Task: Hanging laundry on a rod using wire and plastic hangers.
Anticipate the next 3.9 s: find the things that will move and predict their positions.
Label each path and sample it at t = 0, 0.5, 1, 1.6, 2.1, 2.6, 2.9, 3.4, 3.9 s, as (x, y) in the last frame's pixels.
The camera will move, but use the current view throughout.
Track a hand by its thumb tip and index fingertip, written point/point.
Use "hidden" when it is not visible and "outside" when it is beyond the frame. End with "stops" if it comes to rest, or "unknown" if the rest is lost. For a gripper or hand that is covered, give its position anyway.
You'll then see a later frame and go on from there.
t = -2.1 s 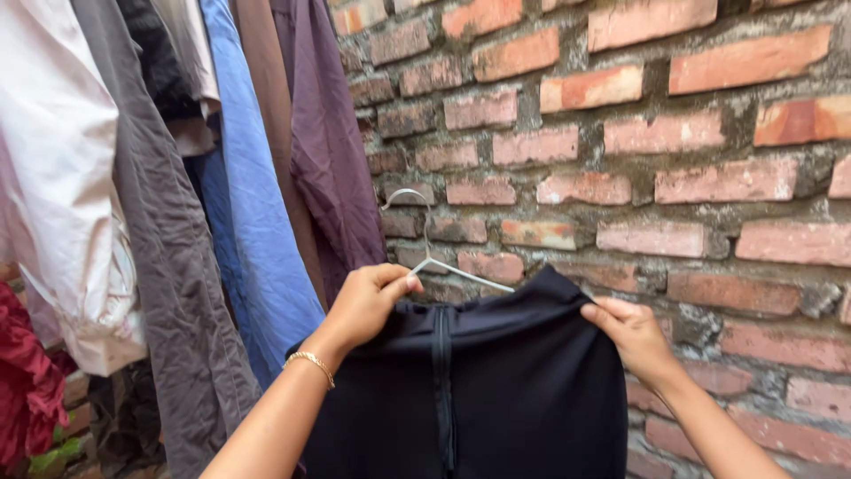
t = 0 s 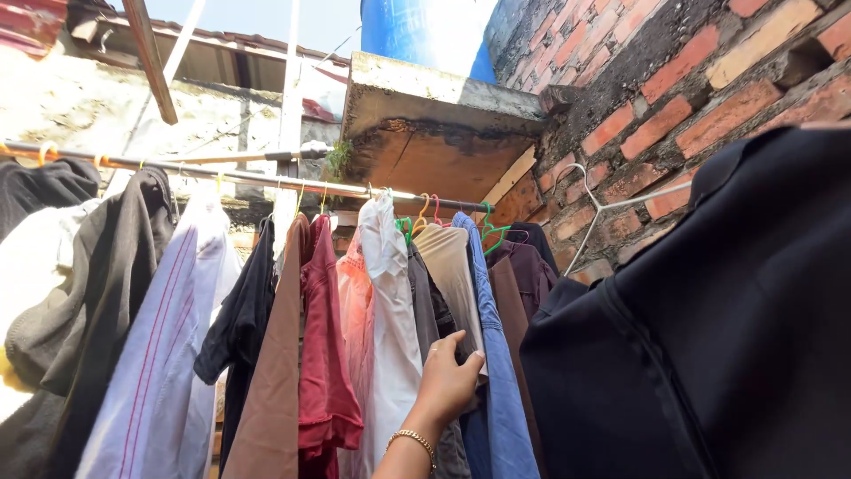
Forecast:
black zippered garment: hidden hidden (561, 259) (424, 296) (389, 326) (359, 289) (364, 309) (359, 345) (354, 355)
white wire hanger: hidden hidden (477, 149) (360, 189) (366, 203) (350, 177) (350, 186) (347, 202) (338, 223)
left hand: (479, 354)/(460, 333) (466, 319)/(447, 294) (345, 258)/(330, 221) (316, 292)/(326, 265) (332, 296)/(330, 263) (323, 278)/(322, 230) (334, 269)/(336, 219) (348, 272)/(340, 245) (339, 375)/(333, 340)

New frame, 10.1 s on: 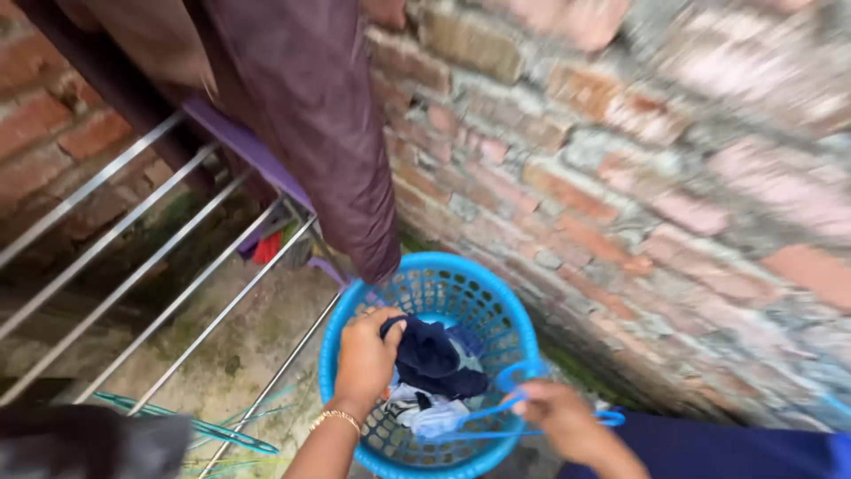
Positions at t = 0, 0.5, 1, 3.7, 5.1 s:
navy shorts: (432, 357) (429, 386) hidden hidden hidden
left hand: (402, 323)/(401, 313) (435, 178)/(430, 153) unknown
right hand: (519, 403)/(516, 400) outside unknown

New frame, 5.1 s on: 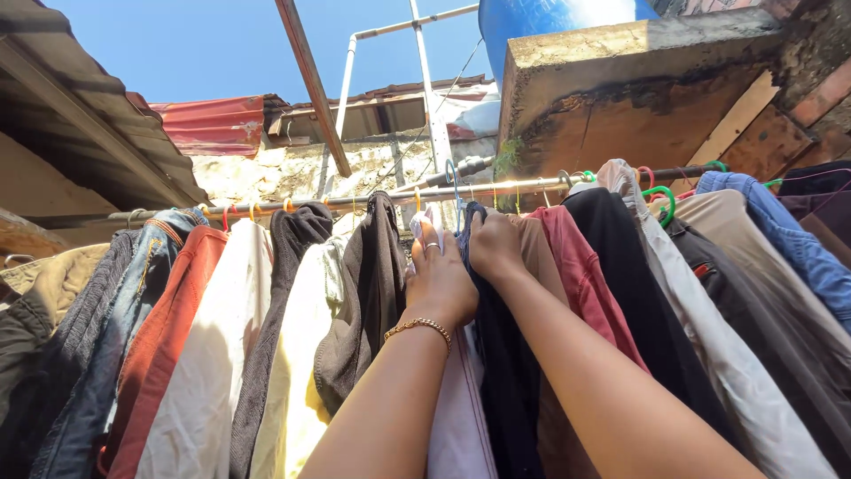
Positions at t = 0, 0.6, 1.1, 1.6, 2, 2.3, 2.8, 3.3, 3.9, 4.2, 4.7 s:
navy shorts: (499, 339) (486, 366) (478, 396) (470, 348) (470, 348) hidden hidden hidden hidden hidden hidden
blue plastic hanger: (456, 200) (448, 222) (449, 224) (449, 224) hidden hidden hidden hidden hidden hidden hidden
left hand: (460, 281)/(443, 229) (458, 305)/(439, 245) (440, 351)/(432, 292) outside unknown
right hand: (477, 209)/(477, 216) (463, 237)/(472, 252) (472, 306)/(475, 262) outside unknown

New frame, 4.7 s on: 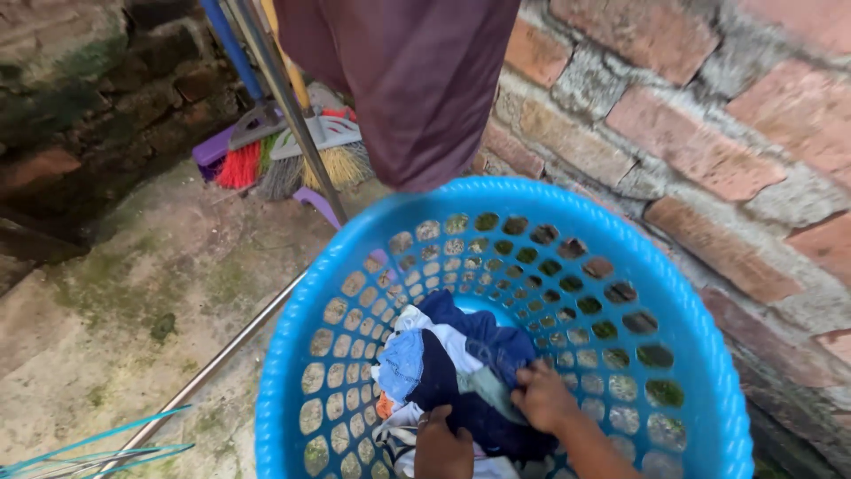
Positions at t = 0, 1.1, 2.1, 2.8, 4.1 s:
blue denim shorts: (499, 349) outside hidden hidden hidden
left hand: (459, 429)/(447, 407) outside/(404, 466) unknown
right hand: (515, 397)/(520, 381) outside/(735, 463) unknown

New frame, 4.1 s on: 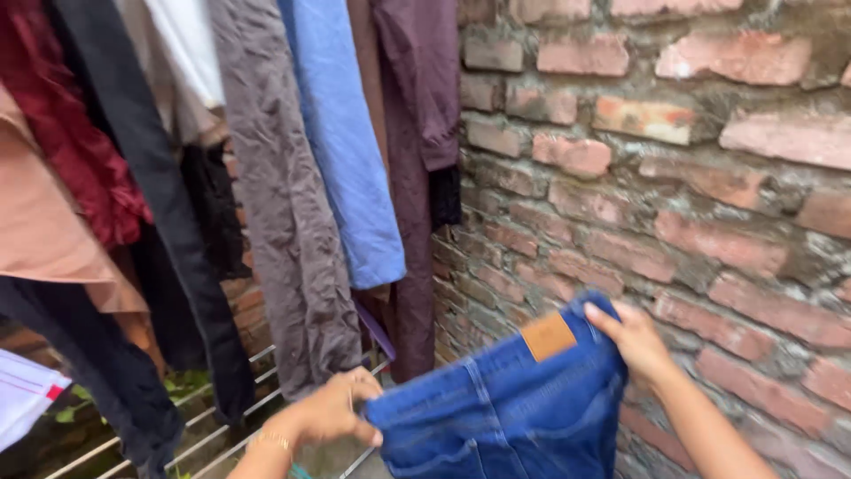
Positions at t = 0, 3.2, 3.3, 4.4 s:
blue denim shorts: (512, 412) hidden outside outside
teal plastic hanger: hidden outside outside (319, 471)
right hand: (588, 313)/(578, 312) outside outside outside

